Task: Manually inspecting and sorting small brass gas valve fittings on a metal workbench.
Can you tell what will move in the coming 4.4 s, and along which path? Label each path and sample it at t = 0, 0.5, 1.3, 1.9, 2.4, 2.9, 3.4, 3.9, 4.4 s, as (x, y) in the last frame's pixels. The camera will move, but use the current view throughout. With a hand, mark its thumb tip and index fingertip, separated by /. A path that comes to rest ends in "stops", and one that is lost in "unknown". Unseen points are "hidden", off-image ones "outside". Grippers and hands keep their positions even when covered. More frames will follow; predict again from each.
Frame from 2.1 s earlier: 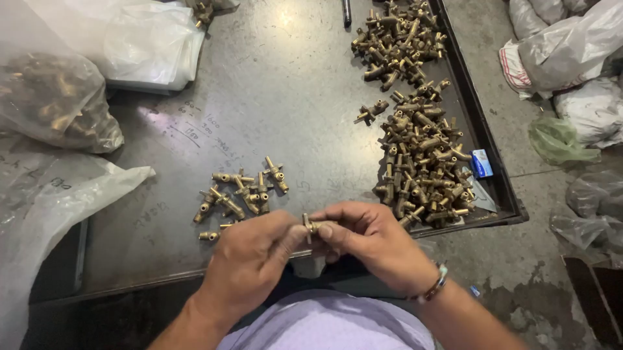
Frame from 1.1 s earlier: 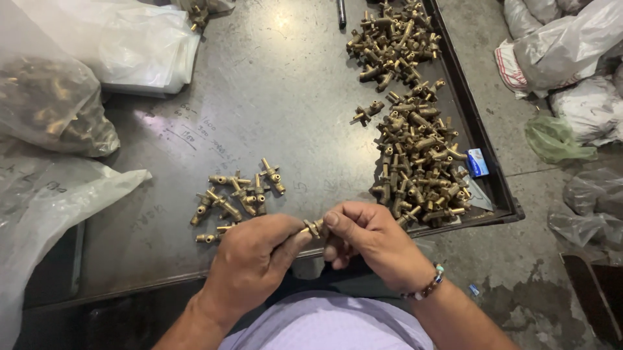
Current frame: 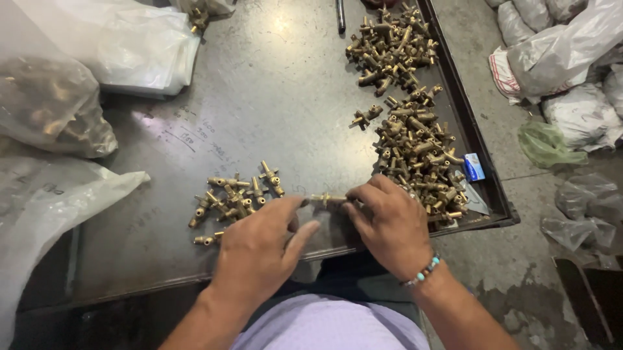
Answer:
brass gas valve fitting: (329, 198) (336, 208) (328, 215) (331, 214) (338, 207) (338, 213) (329, 220) (334, 213) (339, 210)
left hand: (314, 225)/(300, 201) (315, 218)/(302, 203) (319, 220)/(301, 225) (326, 217)/(307, 224) (324, 211)/(325, 233) (328, 221)/(321, 226) (321, 232)/(303, 236) (323, 225)/(308, 230) (322, 219)/(321, 239)
right hand: (347, 206)/(352, 198) (357, 218)/(357, 204) (339, 210)/(328, 215) (344, 212)/(332, 210) (346, 213)/(337, 192) (349, 206)/(344, 217) (338, 207)/(343, 231) (340, 216)/(328, 205) (345, 218)/(333, 199)

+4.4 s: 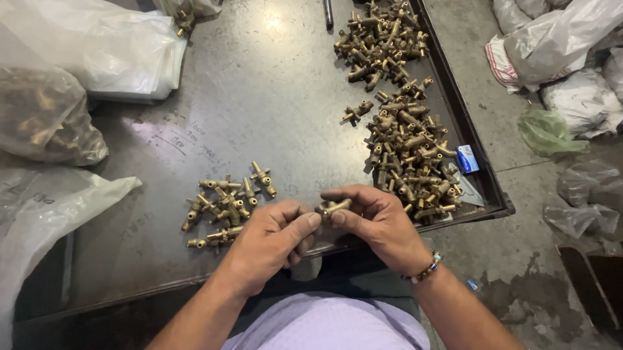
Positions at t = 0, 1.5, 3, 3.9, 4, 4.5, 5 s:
brass gas valve fitting: hidden (349, 186) (323, 211) (320, 214) (318, 214) (245, 201) (230, 219)
left hand: (314, 217)/(313, 237) (279, 222)/(267, 205) (306, 211)/(302, 235) (307, 226)/(302, 219) (305, 226)/(300, 219) (241, 205)/(230, 202) (215, 195)/(202, 193)
right hand: (337, 215)/(325, 197) (362, 180)/(360, 183) (329, 220)/(316, 199) (330, 216)/(325, 219) (328, 214)/(322, 220) (381, 183)/(395, 175) (374, 182)/(385, 175)

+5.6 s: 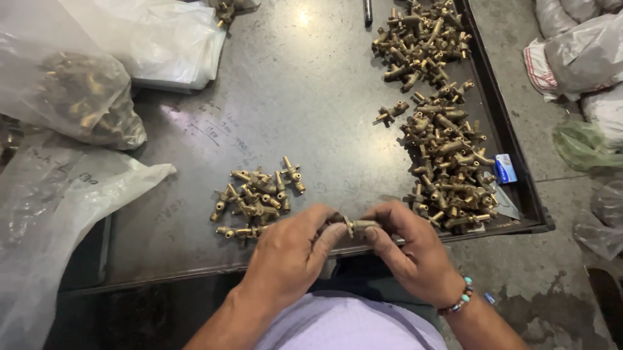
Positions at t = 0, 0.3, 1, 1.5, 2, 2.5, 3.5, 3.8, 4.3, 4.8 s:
brass gas valve fitting: (354, 226) (352, 216) (347, 215) (351, 212) (361, 204) (362, 208) (354, 214) (353, 223) (256, 187) hidden
left hand: (341, 231)/(332, 223) (336, 223)/(331, 218) (336, 218)/(329, 213) (343, 213)/(323, 220) (341, 208)/(338, 230) (344, 220)/(335, 221) (337, 223)/(333, 216) (340, 232)/(337, 223) (244, 196)/(232, 180) (283, 164)/(286, 151)
right hand: (369, 233)/(367, 221) (367, 229)/(360, 208) (359, 215)/(349, 216) (358, 213)/(349, 211) (363, 214)/(366, 176) (365, 219)/(368, 180) (359, 220)/(354, 213) (364, 216)/(370, 238) (418, 189)/(440, 174) (383, 202)/(389, 180)

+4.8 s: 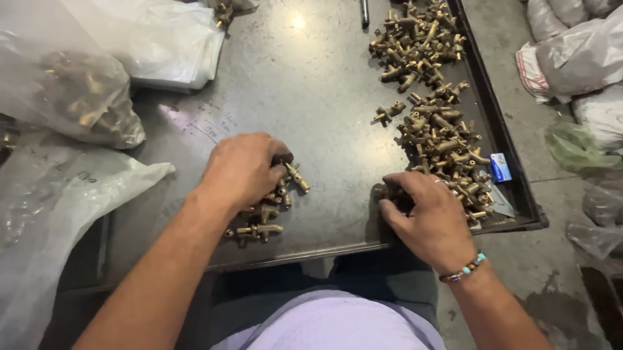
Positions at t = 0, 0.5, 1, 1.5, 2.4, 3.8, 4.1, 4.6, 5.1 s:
brass gas valve fitting: (295, 176) (306, 166) (302, 189) (290, 181) (272, 169) stops
brass gas valve fitting: hidden (404, 196) (402, 174) (353, 205) (342, 226) (353, 245) (354, 247) (348, 245) (318, 214)
left hand: (282, 167)/(285, 154) (288, 170)/(279, 170) (278, 195)/(270, 195) (287, 202)/(270, 186) (329, 236)/(322, 230) (328, 254)/(330, 265) (332, 263)/(331, 266) (334, 257)/(327, 250) (305, 233)/(300, 226)
right hand: (383, 204)/(388, 182) (396, 200)/(400, 189) (408, 182)/(415, 174) (367, 210)/(354, 195) (354, 226)/(339, 219) (351, 263)/(346, 223) (350, 266)/(352, 242) (353, 242)/(360, 261) (372, 217)/(372, 209)

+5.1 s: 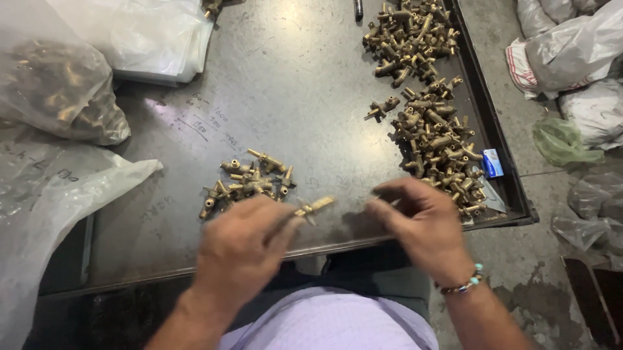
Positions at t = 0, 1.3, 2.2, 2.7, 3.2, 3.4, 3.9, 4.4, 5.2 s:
brass gas valve fitting: (312, 208) (247, 188) stops
brass gas valve fitting: (387, 202) (352, 227) (339, 217) (320, 208) (288, 202) (278, 202) (269, 204) (233, 197) hidden
brass gas valve fitting: (383, 109) (383, 109) (383, 109) (383, 109) (383, 109) (383, 109) (383, 109) (383, 109) (305, 160)
left hand: (299, 226)/(295, 219) (338, 229)/(335, 220) (325, 222)/(316, 222) (309, 218)/(297, 229) (274, 216)/(276, 234) (272, 210)/(269, 208) (261, 221)/(256, 208) (223, 208)/(218, 206) (236, 222)/(223, 223)
right hand: (367, 210)/(366, 202) (360, 229)/(350, 226) (351, 210)/(345, 219) (331, 213)/(323, 208) (296, 213)/(292, 194) (292, 202)/(291, 210) (294, 195)/(294, 212) (383, 118)/(377, 94) (307, 171)/(315, 159)

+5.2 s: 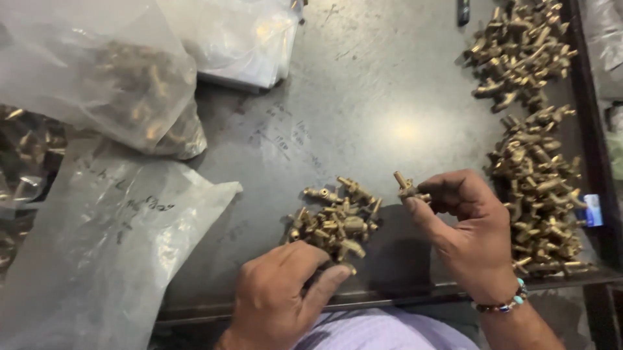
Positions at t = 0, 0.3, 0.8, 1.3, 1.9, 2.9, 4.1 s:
brass gas valve fitting: (409, 190) (422, 216) (422, 251) (428, 252) (432, 256) (437, 249) hidden
left hand: (343, 269)/(323, 263) (347, 270)/(323, 265) (350, 226)/(335, 225) (401, 264)/(388, 248) (430, 266)/(429, 248) (408, 258)/(402, 270) (316, 229)/(298, 226)
right hand: (412, 205)/(424, 192) (436, 227)/(436, 211) (444, 247)/(431, 237) (442, 252)/(431, 245) (442, 243)/(424, 252) (439, 262)/(436, 234) (520, 158)/(530, 150)

